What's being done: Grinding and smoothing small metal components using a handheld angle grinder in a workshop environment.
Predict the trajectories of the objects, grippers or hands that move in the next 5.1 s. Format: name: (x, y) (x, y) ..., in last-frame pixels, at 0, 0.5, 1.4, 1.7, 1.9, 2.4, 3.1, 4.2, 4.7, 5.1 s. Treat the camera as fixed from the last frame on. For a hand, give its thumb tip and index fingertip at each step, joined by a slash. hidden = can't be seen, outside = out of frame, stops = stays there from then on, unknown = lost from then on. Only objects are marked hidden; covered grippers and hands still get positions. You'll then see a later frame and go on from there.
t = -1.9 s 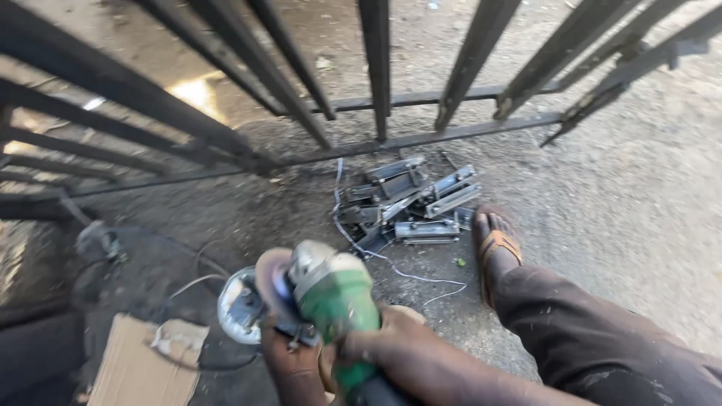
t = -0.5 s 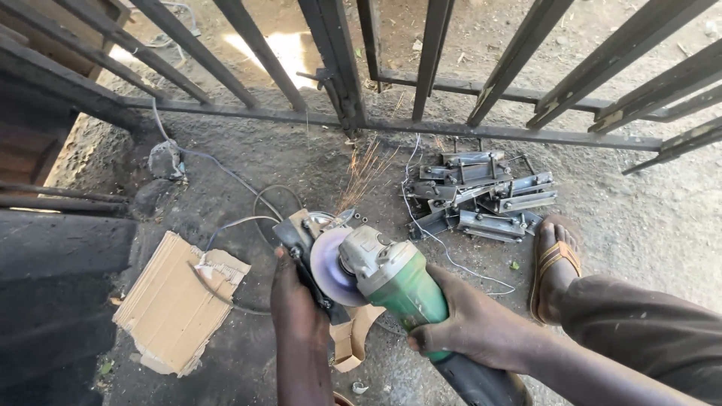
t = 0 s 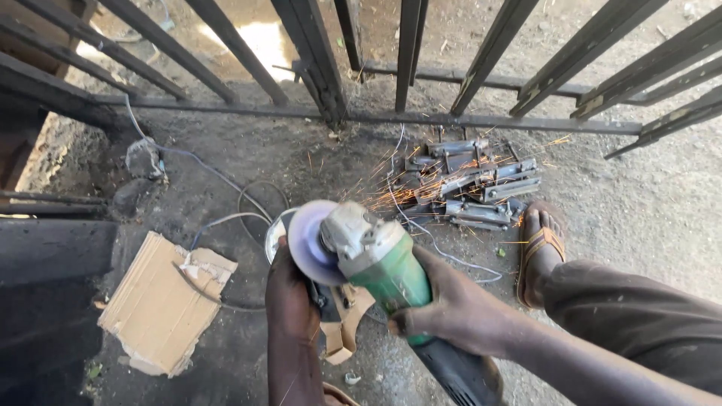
green angle grinder: (393, 282) (398, 287) (399, 290) (400, 286) (399, 274) (394, 297) (397, 287) (411, 254) (423, 237) (422, 239)
welded steel bracket with bolts: (325, 291) (303, 266) (335, 303) (312, 275) (321, 281) (298, 283) (321, 305) (312, 278) (332, 299) (341, 308)
left hand: (283, 240)/(307, 226) (267, 245)/(295, 223) (289, 244)/(316, 234) (281, 247)/(305, 241) (289, 248)/(310, 242) (279, 241)/(299, 231) (285, 245)/(305, 240) (279, 245)/(310, 246) (310, 247)/(344, 264) (329, 258)/(345, 264)
right hand: (393, 328)/(381, 259) (399, 327)/(385, 286) (400, 332)/(377, 279) (401, 322)/(387, 271) (397, 312)/(393, 245) (403, 344)/(387, 286) (399, 344)/(393, 293) (410, 298)/(411, 251) (427, 278)/(438, 240) (429, 283)/(435, 240)

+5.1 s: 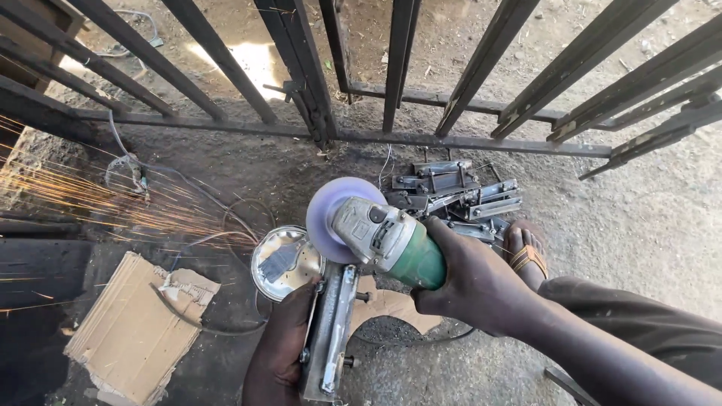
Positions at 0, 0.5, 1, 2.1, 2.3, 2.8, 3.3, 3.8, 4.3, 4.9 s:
green angle grinder: (412, 257) (413, 252) (412, 261) (419, 247) (413, 252) (423, 248) (410, 258) (412, 260) (419, 247) (408, 262)
welded steel bracket with bolts: (329, 329) (309, 323) (314, 310) (324, 317) (326, 320) (318, 283) (333, 296) (336, 305) (320, 293) (319, 277)
left hand: (317, 277)/(333, 284) (288, 269)/(329, 297) (289, 267)/(312, 271) (304, 270)/(325, 275) (306, 270)/(329, 279) (333, 293)/(325, 266) (360, 294)/(344, 291) (337, 285)/(337, 303) (268, 274)/(319, 254) (240, 286)/(298, 251)
right hand: (419, 301)/(424, 258) (418, 293)/(428, 260) (414, 304)/(425, 268) (421, 290)/(433, 258) (420, 298)/(425, 262) (420, 287)/(431, 249) (417, 301)/(434, 264) (420, 304)/(437, 269) (421, 290)/(439, 258) (411, 307)/(422, 266)

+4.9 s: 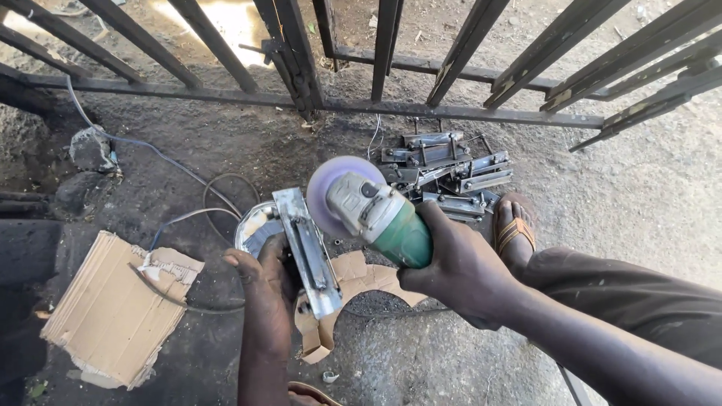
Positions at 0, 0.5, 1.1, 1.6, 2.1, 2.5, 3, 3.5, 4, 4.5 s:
green angle grinder: (400, 235) (396, 263) (395, 269) (392, 277) (390, 273) (391, 274) (391, 277) (392, 261) (398, 245) (392, 248)
welded steel bracket with bolts: (307, 251) (291, 244) (301, 253) (304, 256) (305, 256) (308, 252) (304, 252) (304, 255) (301, 246) (309, 256)
left hand: (220, 261)/(284, 225) (185, 267)/(286, 231) (196, 257)/(295, 231) (203, 264)/(294, 239) (199, 261)/(294, 230) (205, 259)/(293, 235) (201, 262)/(294, 238) (195, 263)/(291, 235) (190, 263)/(294, 230) (197, 261)/(305, 228)
right hand: (404, 280)/(415, 238) (401, 303)/(382, 239) (401, 310)/(378, 261) (400, 320)/(374, 272) (397, 317)/(373, 270) (399, 317)/(373, 267) (403, 321)/(376, 276) (403, 302)/(381, 244) (404, 292)/(393, 239) (396, 296)/(385, 227)

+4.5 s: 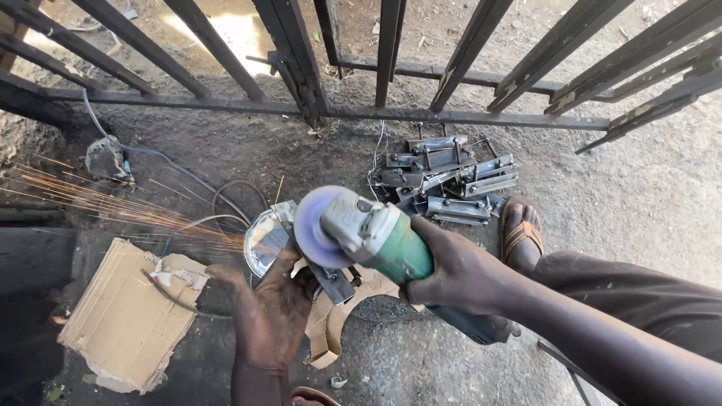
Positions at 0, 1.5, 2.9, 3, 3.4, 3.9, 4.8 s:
green angle grinder: (397, 253) (398, 255) (401, 251) (403, 247) (401, 251) (405, 239) (414, 232)
welded steel bracket with bolts: (316, 262) (329, 266) (318, 267) (317, 265) (316, 262) (302, 255) (334, 251)
left hand: (208, 268)/(312, 234) (223, 268)/(315, 236) (230, 274)/(304, 245) (209, 273)/(306, 244) (210, 269)/(301, 247) (198, 274)/(293, 240) (239, 267)/(322, 236)
right hand: (402, 300)/(390, 232) (404, 300)/(395, 249) (409, 297)/(400, 250) (411, 294)/(413, 252) (415, 291)/(409, 238) (415, 283)/(426, 244) (414, 270)/(428, 235)

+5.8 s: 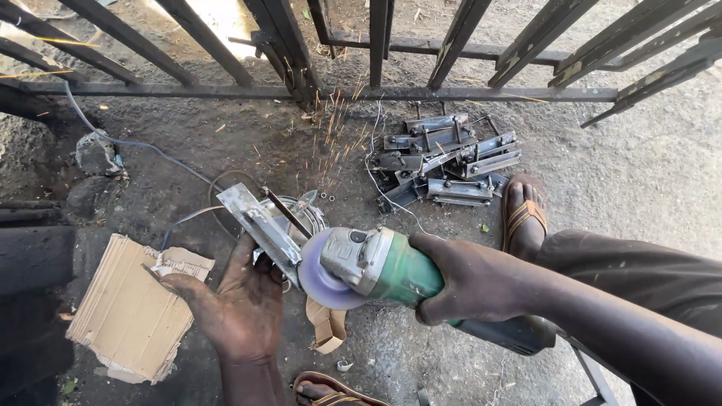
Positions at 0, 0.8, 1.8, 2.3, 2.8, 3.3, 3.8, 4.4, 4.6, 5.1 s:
green angle grinder: (404, 275) (420, 234) (404, 222) (395, 249) (393, 255) (397, 248) (397, 252) (403, 264) stops
welded steel bracket with bolts: (264, 235) (220, 271) (310, 267) (304, 260) (296, 260) (300, 262) (298, 259) (247, 259) (242, 259) (236, 260)
left hand: (169, 282)/(256, 232) (140, 285)/(185, 254) (264, 242)/(299, 232) (265, 242)/(293, 224) (258, 244)/(283, 225) (260, 246)/(279, 228) (264, 246)/(284, 224) (210, 252)/(237, 229) (201, 255)/(225, 233) (194, 265)/(211, 239)
right hand: (422, 318)/(417, 276) (417, 275)/(413, 228) (404, 265)/(409, 225) (402, 296)/(401, 246) (402, 301)/(392, 245) (409, 295)/(402, 246) (412, 295)/(407, 249) (418, 309)/(416, 264) stops

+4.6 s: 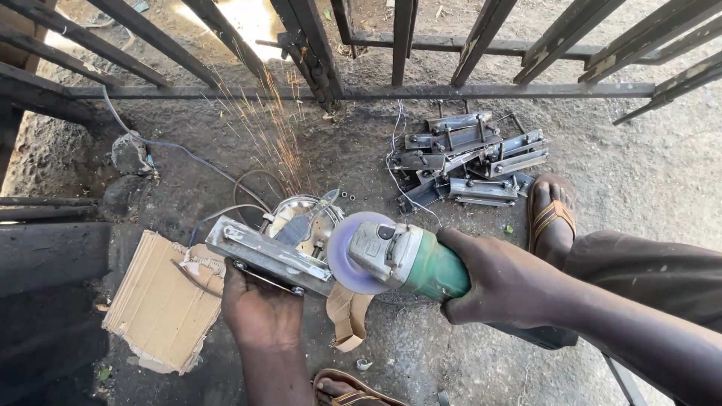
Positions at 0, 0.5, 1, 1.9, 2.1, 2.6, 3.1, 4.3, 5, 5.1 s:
green angle grinder: (430, 268) (429, 266) (442, 272) (405, 278) (405, 280) (420, 301) (424, 300) (417, 266) (455, 210) (449, 219)
welded steel bracket with bolts: (271, 256) (264, 256) (247, 253) (280, 234) (272, 231) (261, 248) (254, 255) (315, 264) (322, 273) (320, 278)
left hand: (233, 251)/(254, 230) (226, 260)/(242, 236) (183, 271)/(208, 231) (277, 248)/(302, 223) (259, 253)/(282, 232) (217, 261)/(238, 227) (200, 267)/(221, 231) (271, 243)/(308, 237) (312, 254)/(317, 244) (312, 263)/(318, 260)
right hand: (451, 313)/(448, 272) (450, 311)/(445, 267) (446, 299)/(424, 269) (425, 297)/(394, 280) (423, 308)/(380, 275) (437, 330)/(395, 300) (433, 334)/(406, 301) (427, 314)/(429, 269) (442, 239)/(442, 202) (434, 234)/(436, 215)

